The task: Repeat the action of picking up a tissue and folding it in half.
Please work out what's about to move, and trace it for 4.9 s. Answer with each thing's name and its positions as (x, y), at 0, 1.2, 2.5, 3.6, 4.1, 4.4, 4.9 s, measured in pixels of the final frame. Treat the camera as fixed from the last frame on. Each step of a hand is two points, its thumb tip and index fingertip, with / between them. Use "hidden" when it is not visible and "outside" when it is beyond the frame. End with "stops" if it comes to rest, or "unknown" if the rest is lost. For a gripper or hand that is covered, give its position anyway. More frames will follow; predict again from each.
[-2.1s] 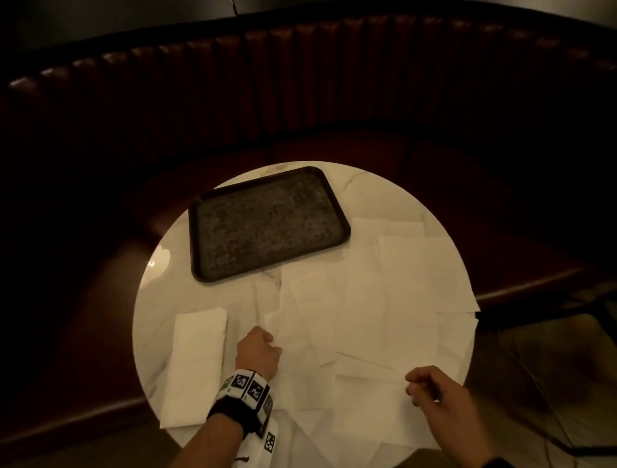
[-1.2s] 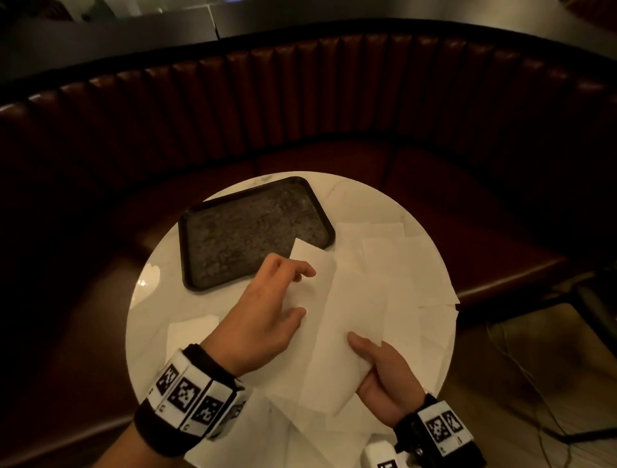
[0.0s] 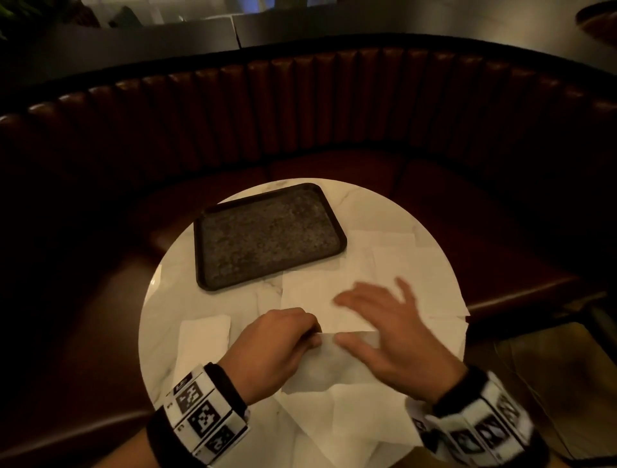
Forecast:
white paper tissue: (328, 361) (166, 381) (189, 359) stops
white paper tissue: (318, 420) hidden (339, 401) (288, 368) (326, 402) (325, 398) (303, 361)
left hand: (321, 332)/(320, 337) (174, 410)/(176, 419) (304, 379)/(293, 369) (284, 339)/(286, 330) (317, 376)/(306, 355) (322, 367)/(310, 318) (300, 334)/(304, 340)
right hand: (339, 337)/(332, 306) (188, 321)/(194, 322) (431, 372)/(429, 366) (336, 356)/(328, 353) (350, 356)/(348, 366) (357, 361)/(354, 371) (306, 358)/(298, 347)

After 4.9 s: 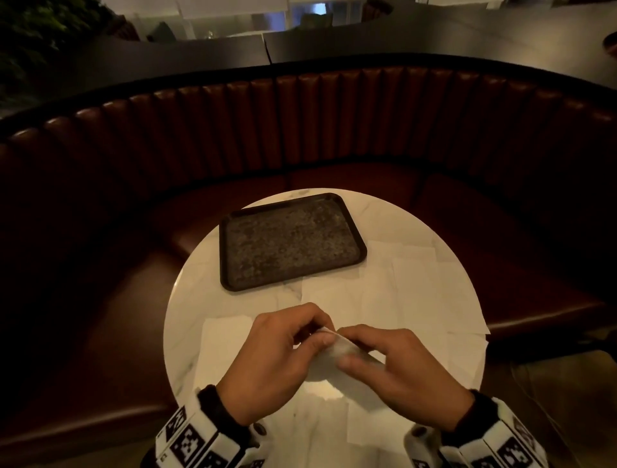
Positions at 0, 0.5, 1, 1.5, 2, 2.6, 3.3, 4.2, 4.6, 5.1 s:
white paper tissue: (335, 359) (311, 388) (225, 368) (219, 377) (224, 351) stops
white paper tissue: hidden hidden hidden hidden (320, 331) (337, 330) (328, 298) (337, 349) (333, 326) (300, 361)
left hand: (333, 333)/(337, 338) (247, 368)/(246, 374) (192, 412)/(194, 417) (188, 412)/(187, 419) (285, 342)/(279, 336) (338, 321)/(306, 312) (315, 287)/(325, 271) (340, 306)/(341, 310) (334, 285)/(341, 289) (238, 370)/(245, 374)
right hand: (338, 356)/(329, 346) (346, 355)/(338, 361) (213, 324)/(221, 323) (208, 330)/(210, 321) (378, 376)/(375, 359) (440, 413)/(438, 406) (364, 305)/(366, 285) (361, 338)/(349, 344) (347, 314)/(345, 331) (330, 315)/(330, 324)

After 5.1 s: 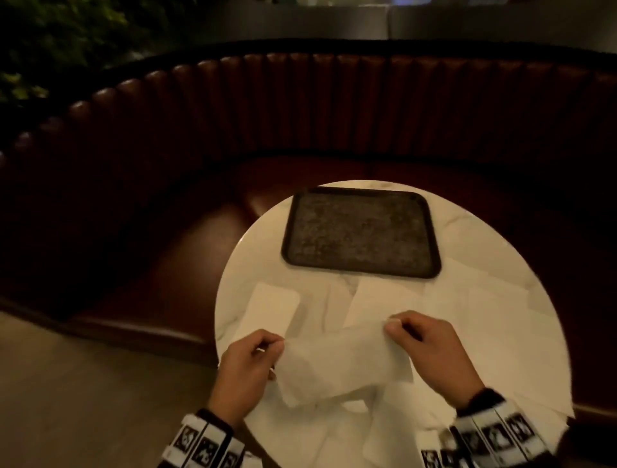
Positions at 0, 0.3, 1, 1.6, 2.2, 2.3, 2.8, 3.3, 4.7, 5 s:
white paper tissue: (342, 362) (270, 349) (257, 338) (262, 319) stops
white paper tissue: (381, 304) (381, 304) (381, 304) (381, 304) (385, 321) (382, 322) (389, 300) (331, 293) (312, 346) (285, 350)
left hand: (278, 344)/(284, 351) (230, 370)/(233, 375) (227, 361)/(221, 369) (317, 321)/(311, 319) (374, 319)/(348, 299) (371, 320)/(349, 299) (365, 298)/(364, 290) (333, 306)/(331, 285) (278, 281)/(278, 285) (231, 370)/(233, 374)
right hand: (388, 327)/(385, 336) (286, 295)/(293, 302) (258, 290)/(263, 281) (415, 372)/(412, 367) (467, 433)/(472, 416) (466, 428)/(470, 411) (465, 416)/(463, 405) (392, 303)/(388, 291) (375, 363)/(367, 367) (308, 295)/(307, 299)

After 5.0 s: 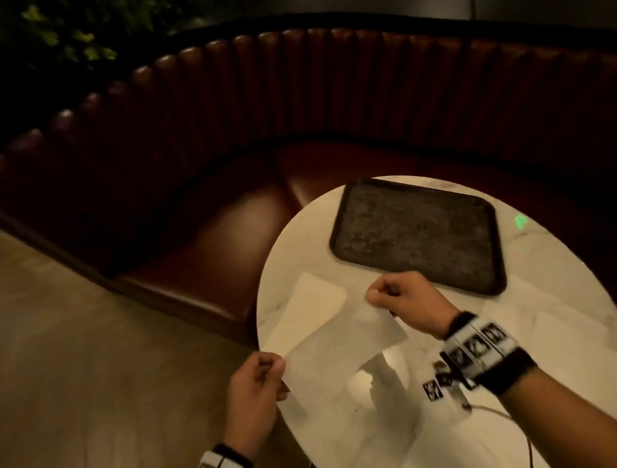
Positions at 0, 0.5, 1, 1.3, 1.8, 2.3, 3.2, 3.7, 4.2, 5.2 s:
white paper tissue: (339, 352) (304, 328) (312, 317) (312, 317) (312, 317) (312, 317) (312, 317) (312, 317) (312, 317) hidden
white paper tissue: hidden hidden hidden (501, 395) (514, 423) (481, 393) (505, 379) (546, 341) (518, 342) (485, 400)
left hand: (280, 362)/(282, 367) (257, 349)/(262, 355) (288, 340)/(278, 336) (435, 403)/(425, 389) (459, 396)/(453, 394) (419, 364)/(414, 363) (452, 335)/(442, 338) (488, 294)/(486, 309) (444, 309)/(452, 329) (491, 353)/(492, 336)
right hand: (369, 298)/(369, 302) (305, 281)/(309, 281) (364, 289)/(364, 278) (553, 444)/(552, 439) outside outside outside (532, 462)/(532, 452) (550, 373)/(569, 374) (479, 399)/(477, 416)

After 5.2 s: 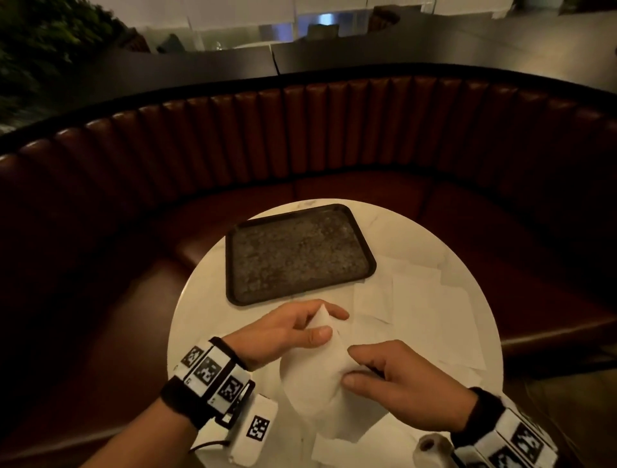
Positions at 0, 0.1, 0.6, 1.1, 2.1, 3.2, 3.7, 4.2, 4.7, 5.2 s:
white paper tissue: (326, 376) (333, 377) (315, 362) (295, 400) (224, 398) hidden hidden hidden hidden (236, 349)
white paper tissue: (434, 318) (434, 318) (434, 318) (434, 318) hidden (435, 320) (439, 327) (439, 320) (436, 317) (408, 275)
left hand: (337, 334)/(344, 318) (332, 323)/(336, 318) (324, 313)/(328, 311) (234, 346)/(236, 354) (190, 437)/(188, 454) (403, 321)/(393, 317) (415, 320)/(393, 320) (415, 309)/(389, 313) (420, 308)/(392, 308) (408, 286)/(399, 289)
right hand: (342, 375)/(347, 388) (349, 375)/(351, 382) (326, 332)/(317, 339) (350, 379)/(342, 387) (214, 345)/(215, 337) (459, 442)/(464, 431) (452, 411)/(450, 400) (470, 414)/(470, 416) (457, 393)/(466, 371) (458, 375)/(459, 350)

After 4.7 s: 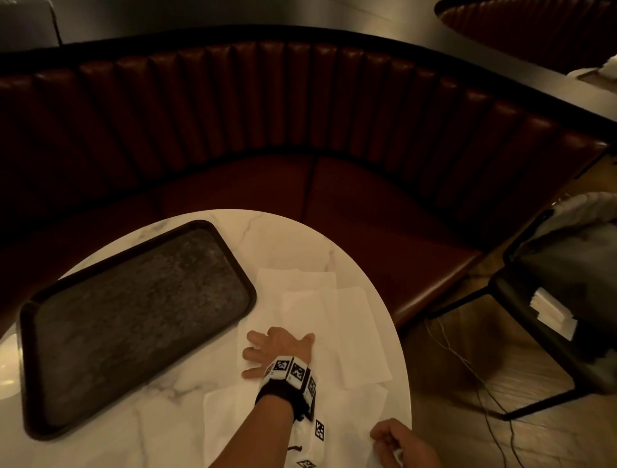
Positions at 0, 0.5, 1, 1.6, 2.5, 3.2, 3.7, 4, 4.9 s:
white paper tissue: (333, 338) (280, 319) outside outside outside outside outside stops
left hand: (312, 335)/(284, 344) (284, 333)/(272, 346) outside outside outside outside outside outside (290, 413)/(261, 390)
right hand: (367, 439)/(369, 419) (362, 430)/(356, 407) (262, 431)/(239, 409) outside outside outside (189, 433)/(186, 427) outside/(405, 465) outside

